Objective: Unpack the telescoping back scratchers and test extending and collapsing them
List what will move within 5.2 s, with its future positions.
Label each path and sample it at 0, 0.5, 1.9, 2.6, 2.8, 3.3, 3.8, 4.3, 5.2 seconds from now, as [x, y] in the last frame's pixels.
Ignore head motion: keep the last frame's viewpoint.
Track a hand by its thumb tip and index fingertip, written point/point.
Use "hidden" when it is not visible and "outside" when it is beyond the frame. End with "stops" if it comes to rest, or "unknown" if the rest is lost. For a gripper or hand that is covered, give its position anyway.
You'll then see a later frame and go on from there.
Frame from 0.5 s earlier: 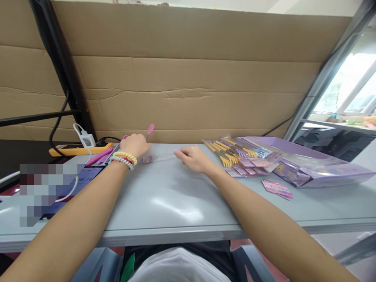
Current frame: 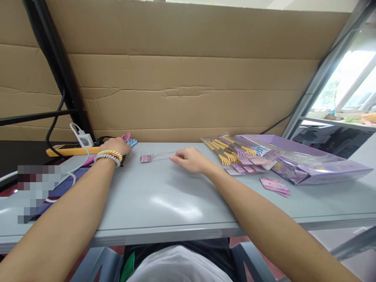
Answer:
clear plastic sleeve: [163, 157] [163, 157] [178, 144] [166, 197] [170, 197] [187, 203] [148, 194] [151, 199] [182, 162]
small pink label card: [146, 158] [146, 158] [167, 136] [168, 149] [171, 154] [176, 152] [192, 139] [191, 158] [191, 159]
left hand: [131, 146]/[123, 146] [129, 149]/[122, 146] [167, 148]/[168, 127] [168, 144]/[165, 149] [176, 145]/[171, 153] [181, 159]/[182, 155] [173, 158]/[177, 148] [176, 155]/[177, 150] [155, 136]/[156, 139]
right hand: [170, 157]/[181, 164] [171, 158]/[181, 164] [184, 157]/[183, 144] [175, 153]/[178, 158] [177, 154]/[175, 153] [179, 152]/[183, 153] [194, 137]/[198, 140] [183, 145]/[186, 154] [174, 157]/[177, 142]

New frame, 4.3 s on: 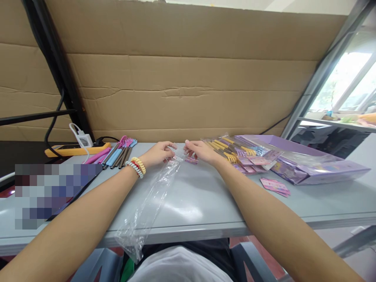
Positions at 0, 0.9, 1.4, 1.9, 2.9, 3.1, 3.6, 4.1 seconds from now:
clear plastic sleeve: [152, 200] [182, 162] [188, 137] [188, 130] hidden hidden hidden hidden
small pink label card: [191, 158] [191, 160] [191, 161] [188, 160] [181, 164] [182, 156] [191, 152] [275, 182]
left hand: [176, 156]/[178, 151] [155, 137]/[156, 139] [172, 144]/[165, 135] [190, 173]/[191, 163] [180, 165]/[180, 164] [179, 153]/[178, 158] [188, 155]/[188, 148] [182, 160]/[181, 160]
right hand: [184, 145]/[186, 154] [174, 158]/[177, 142] [190, 149]/[190, 140] [194, 141]/[193, 135] unknown

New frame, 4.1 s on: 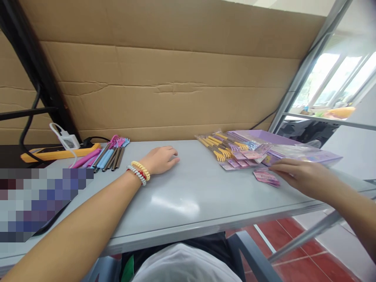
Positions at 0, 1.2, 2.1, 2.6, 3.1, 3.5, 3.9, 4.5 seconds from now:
yellow telescoping back scratcher: hidden [237, 133] [159, 151] [169, 154] [165, 155] [165, 151] [174, 155] hidden
clear plastic sleeve with pink label: hidden [242, 138] [156, 161] [160, 156] [156, 153] [156, 149] [163, 154] [155, 152]
left hand: [178, 158]/[177, 158] [177, 159]/[175, 159] [167, 142]/[167, 144] [181, 156]/[177, 154] [176, 158]/[173, 161] [172, 154]/[173, 155] [171, 156]/[167, 152] [163, 149]/[154, 151]
right hand: [275, 172]/[266, 173] [237, 136]/[238, 138] [179, 147]/[179, 146] [197, 144]/[195, 143] [190, 160]/[192, 158] [191, 162]/[193, 162] [194, 165]/[198, 164] unknown

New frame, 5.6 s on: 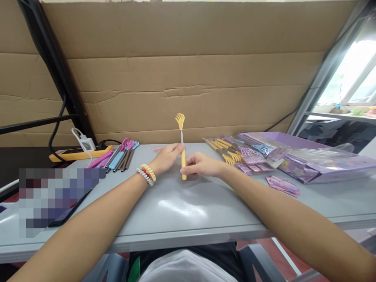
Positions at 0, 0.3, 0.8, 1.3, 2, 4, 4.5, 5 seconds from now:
yellow telescoping back scratcher: [182, 146] [175, 139] [180, 152] [184, 146] [200, 138] [207, 132] [181, 142] [187, 143]
left hand: [183, 144]/[185, 154] [176, 143]/[177, 148] [181, 153]/[180, 156] [185, 148]/[186, 147] [190, 145]/[185, 150] [145, 139]/[147, 140] [183, 141]/[182, 144] [185, 145]/[181, 152]
right hand: [181, 172]/[188, 177] [184, 165]/[190, 168] [192, 151]/[196, 149] [193, 139]/[193, 139] [226, 115]/[230, 122] [295, 119]/[291, 123] [194, 125]/[200, 133] [198, 131]/[199, 137]

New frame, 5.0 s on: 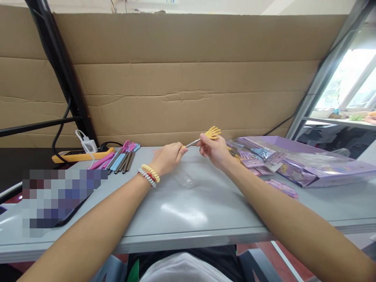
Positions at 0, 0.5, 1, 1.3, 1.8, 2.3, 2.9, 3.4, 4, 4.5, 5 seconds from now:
yellow telescoping back scratcher: [188, 146] [195, 136] [233, 132] [225, 133] [190, 144] [198, 151] [189, 148] [206, 134] [201, 123] [199, 122] [204, 124]
left hand: [187, 148]/[182, 155] [182, 144]/[180, 146] [148, 139]/[151, 139] [146, 142]/[148, 144] [186, 145]/[189, 151] [196, 156]/[199, 163] [188, 150]/[180, 159] [188, 148]/[178, 157] [189, 145]/[188, 153] [201, 153]/[190, 148] [201, 152]/[192, 156]
right hand: [199, 134]/[200, 140] [221, 122]/[223, 128] [311, 122]/[306, 129] unknown

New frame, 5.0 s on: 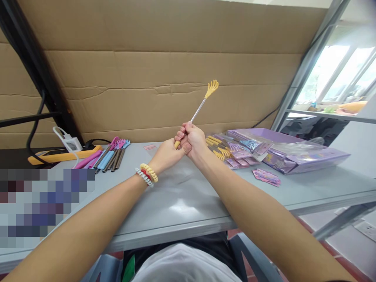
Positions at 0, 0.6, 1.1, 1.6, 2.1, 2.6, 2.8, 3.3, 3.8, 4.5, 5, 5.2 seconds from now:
yellow telescoping back scratcher: [194, 118] [195, 113] [203, 116] [210, 116] [196, 102] [199, 115] [202, 118] [212, 117] [227, 101] [216, 141] stops
left hand: [191, 146]/[183, 151] [197, 155]/[185, 149] [191, 153]/[184, 150] [199, 147]/[186, 154] [196, 157]/[181, 149] [195, 157]/[183, 149] [193, 156]/[183, 150] [200, 148]/[184, 160] [206, 146]/[190, 153] [170, 151]/[171, 152] [173, 152]/[175, 155] [171, 151]/[175, 153]
right hand: [186, 118]/[185, 125] [191, 114]/[187, 122] [197, 118]/[192, 125] [209, 113]/[203, 119] [192, 115]/[183, 121] [193, 121]/[190, 126] [196, 122]/[193, 126] [210, 115]/[206, 121] [228, 101]/[222, 102] [193, 136]/[186, 148] [192, 137]/[191, 150] [192, 138]/[193, 152]

